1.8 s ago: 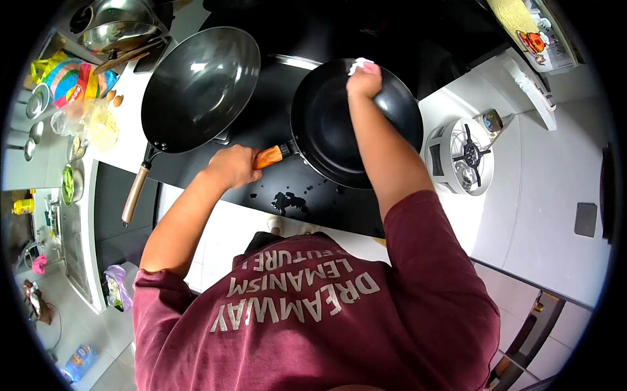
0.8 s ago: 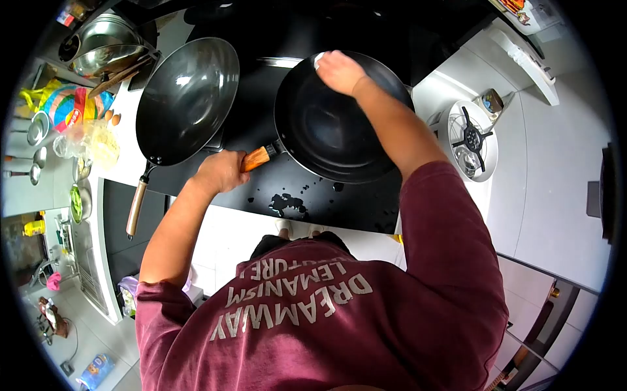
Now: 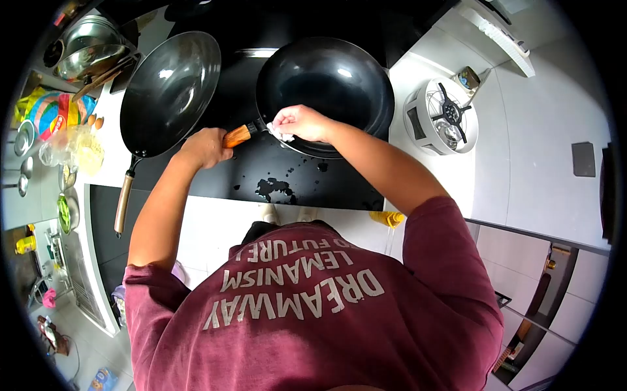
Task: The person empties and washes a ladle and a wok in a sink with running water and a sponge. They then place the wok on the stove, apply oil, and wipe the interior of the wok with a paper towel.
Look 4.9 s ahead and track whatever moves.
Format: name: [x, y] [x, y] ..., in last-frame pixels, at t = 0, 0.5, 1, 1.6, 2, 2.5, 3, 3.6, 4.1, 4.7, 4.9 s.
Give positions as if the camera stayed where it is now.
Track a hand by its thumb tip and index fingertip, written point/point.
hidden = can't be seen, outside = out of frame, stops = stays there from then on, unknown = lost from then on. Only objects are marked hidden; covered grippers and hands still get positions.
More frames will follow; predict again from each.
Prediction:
crumpled white paper towel: [280, 132] [345, 56] [349, 48] [284, 64] [368, 52] [306, 146] [329, 156] [366, 145] [351, 95] [352, 120] [329, 140]
right hand: [278, 134]/[278, 135] [337, 65]/[337, 66] [343, 67]/[346, 64] [295, 77]/[290, 72] [355, 65]/[358, 63] [304, 143]/[299, 140] [328, 153]/[319, 151] [359, 140]/[354, 138] [348, 101]/[347, 100] [350, 114]/[347, 112] [328, 132]/[327, 131]

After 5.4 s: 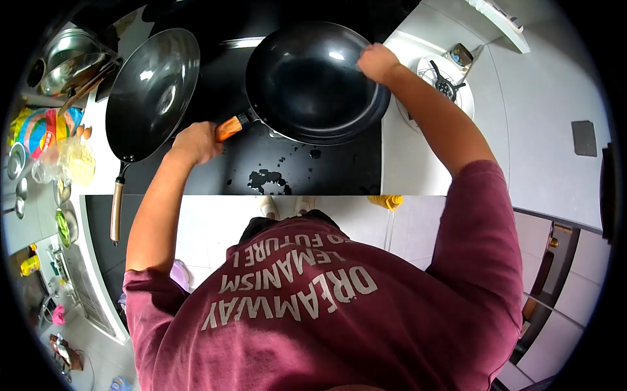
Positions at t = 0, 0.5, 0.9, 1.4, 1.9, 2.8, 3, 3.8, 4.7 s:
crumpled white paper towel: [366, 56] [345, 121] [359, 107] [373, 67] [255, 64] [294, 113] [356, 107] [399, 133] [339, 224]
left hand: [218, 149]/[212, 138] [216, 145]/[212, 135] [217, 146]/[212, 136] [218, 146]/[212, 135] [217, 144]/[212, 136] [217, 144]/[211, 138] [223, 148]/[214, 140] [331, 188]/[324, 199] [341, 244]/[327, 216]
right hand: [368, 69]/[368, 69] [348, 115]/[344, 113] [353, 105]/[351, 104] [369, 84]/[370, 84] [255, 64]/[259, 56] [303, 112]/[296, 109] [353, 98]/[349, 95] [406, 140]/[408, 119] [351, 221]/[341, 200]

